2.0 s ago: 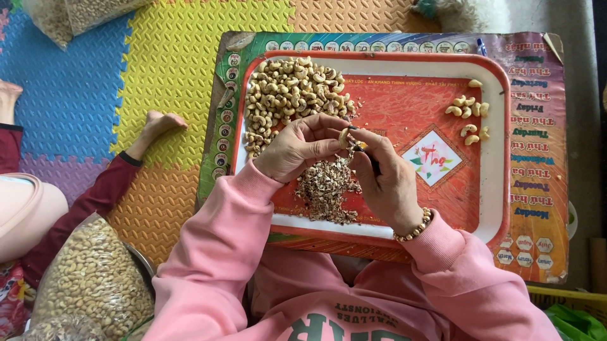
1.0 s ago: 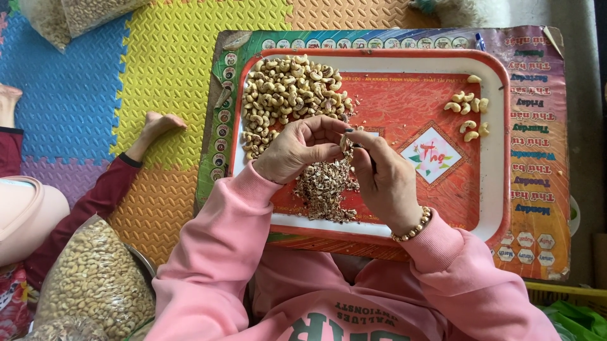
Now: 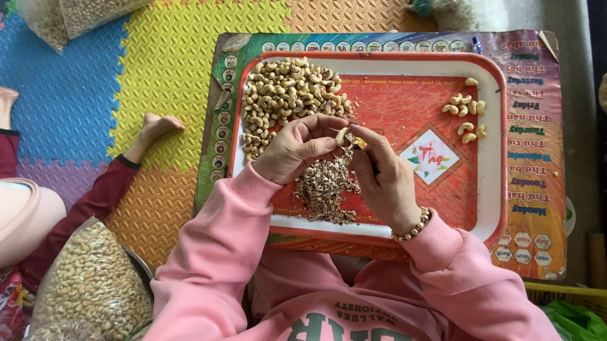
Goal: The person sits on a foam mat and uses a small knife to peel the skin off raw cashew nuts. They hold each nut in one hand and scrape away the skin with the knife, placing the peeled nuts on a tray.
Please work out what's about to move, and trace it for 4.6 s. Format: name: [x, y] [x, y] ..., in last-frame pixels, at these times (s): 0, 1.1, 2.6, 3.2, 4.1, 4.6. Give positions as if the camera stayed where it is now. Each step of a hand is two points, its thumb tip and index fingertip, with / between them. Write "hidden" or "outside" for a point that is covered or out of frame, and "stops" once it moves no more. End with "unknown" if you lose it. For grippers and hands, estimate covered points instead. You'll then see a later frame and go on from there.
small black-handled knife: [368, 158] [367, 162] hidden hidden [363, 144] [361, 148]

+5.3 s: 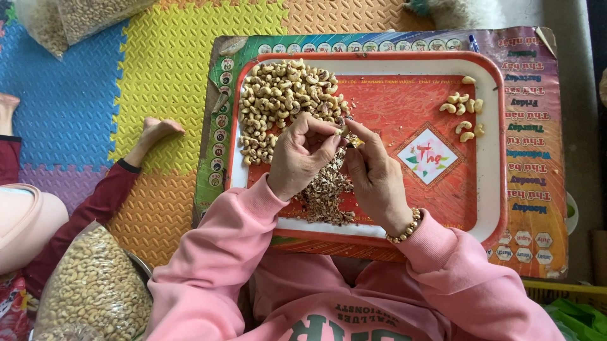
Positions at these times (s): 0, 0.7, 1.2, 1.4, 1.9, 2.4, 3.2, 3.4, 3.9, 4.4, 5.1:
small black-handled knife: [357, 150] [356, 148] [357, 147] [358, 146] [360, 145] [364, 160] [365, 158] [365, 159] [359, 153] [352, 146] [356, 147]
left hand: [338, 139]/[336, 131] [340, 142]/[336, 135] [342, 143]/[338, 137] [341, 143]/[337, 137] [336, 139]/[337, 132] [331, 129]/[334, 122] [338, 138]/[346, 124] [337, 139]/[346, 124] [336, 141]/[343, 125] [338, 141]/[344, 127] [337, 142]/[346, 130]

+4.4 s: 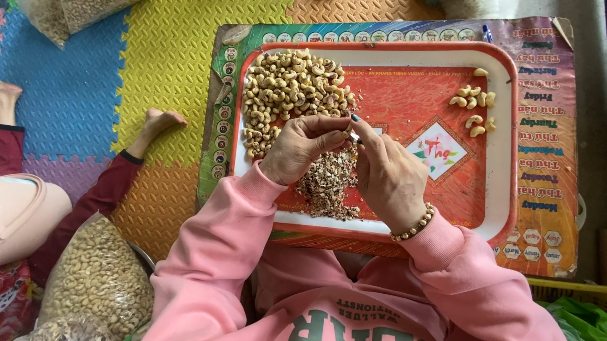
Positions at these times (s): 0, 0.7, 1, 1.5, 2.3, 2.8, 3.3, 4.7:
small black-handled knife: [358, 141] [362, 141] [364, 141] [370, 137] [411, 144] [544, 108] [427, 137] [386, 134]
whole cashew nut: [348, 133] [348, 135] [351, 138] [362, 131] [382, 119] [473, 82] stops
left hand: [343, 135]/[350, 121] [343, 136]/[351, 124] [343, 136]/[352, 124] [338, 132]/[353, 121] [377, 115]/[375, 68] [384, 139]/[383, 131] [388, 133]/[381, 130] [359, 105]/[373, 93]
right hand: [360, 146]/[355, 120] [361, 143]/[353, 124] [366, 147]/[355, 125] [367, 140]/[361, 114] [388, 121]/[385, 117] [516, 92]/[522, 70] [429, 111]/[421, 92] [386, 134]/[380, 103]

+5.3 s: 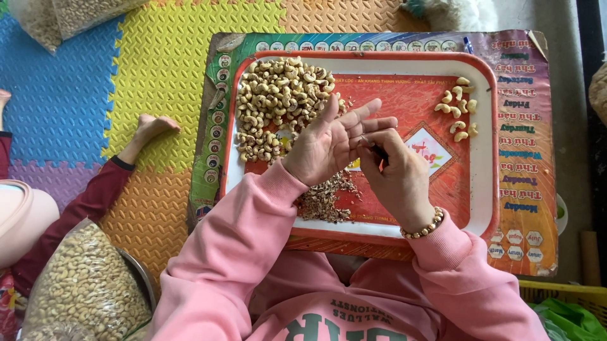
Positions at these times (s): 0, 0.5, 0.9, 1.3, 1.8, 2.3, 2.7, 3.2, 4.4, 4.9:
small black-handled knife: [379, 153] [398, 147] [383, 149] [384, 151] [385, 152] [384, 154] [385, 150] [393, 149] [390, 144] [363, 151]
left hand: [327, 98]/[380, 105] [375, 141]/[373, 141] [362, 125]/[365, 126] [363, 128]/[366, 130] [362, 129]/[364, 132] [361, 129]/[364, 131] [362, 132]/[364, 134] [369, 140]/[367, 145] [303, 131]/[299, 130] [328, 147]/[330, 130]
right hand: [363, 150]/[367, 142] [381, 136]/[375, 131] [377, 145]/[373, 122] [378, 144]/[372, 125] [375, 147]/[371, 130] [373, 146]/[369, 127] [376, 145]/[371, 128] [373, 139]/[371, 133] [373, 144]/[380, 116] [352, 159]/[345, 133]

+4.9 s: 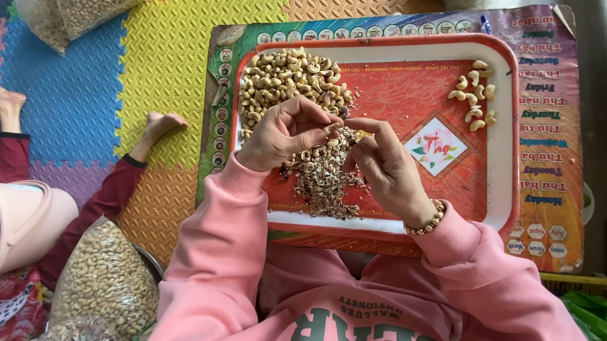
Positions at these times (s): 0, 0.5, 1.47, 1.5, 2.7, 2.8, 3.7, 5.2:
small black-handled knife: [368, 140] [362, 152] [347, 141] [348, 141] [359, 149] [358, 148] [353, 143] [348, 143]
left hand: [330, 137]/[333, 119] [336, 144]/[336, 104] [337, 143]/[334, 112] [337, 143]/[334, 112] [339, 145]/[330, 92] [339, 146]/[331, 92] [341, 145]/[332, 94] [342, 146]/[331, 89]

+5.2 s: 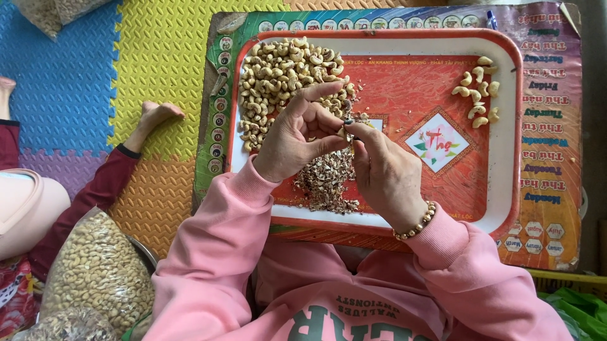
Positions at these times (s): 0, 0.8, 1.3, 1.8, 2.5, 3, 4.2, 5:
small black-handled knife: [355, 140] [360, 143] [370, 158] [365, 149] [369, 147] [360, 141] [379, 148] [436, 121]
whole cashew nut: [344, 134] [344, 134] [344, 136] [343, 135] [343, 131] [343, 132] [357, 135] hidden
left hand: [349, 144]/[339, 84] [345, 144]/[336, 85] [345, 147]/[336, 83] [345, 146]/[338, 88] [345, 141]/[335, 82] [345, 142]/[335, 82] [349, 138]/[348, 130] [320, 136]/[313, 135]
right hand: [357, 144]/[349, 126] [355, 146]/[349, 127] [356, 152]/[351, 127] [356, 148]/[350, 128] [364, 143]/[351, 121] [361, 141]/[348, 124] [357, 138]/[360, 129] [422, 114]/[429, 99]

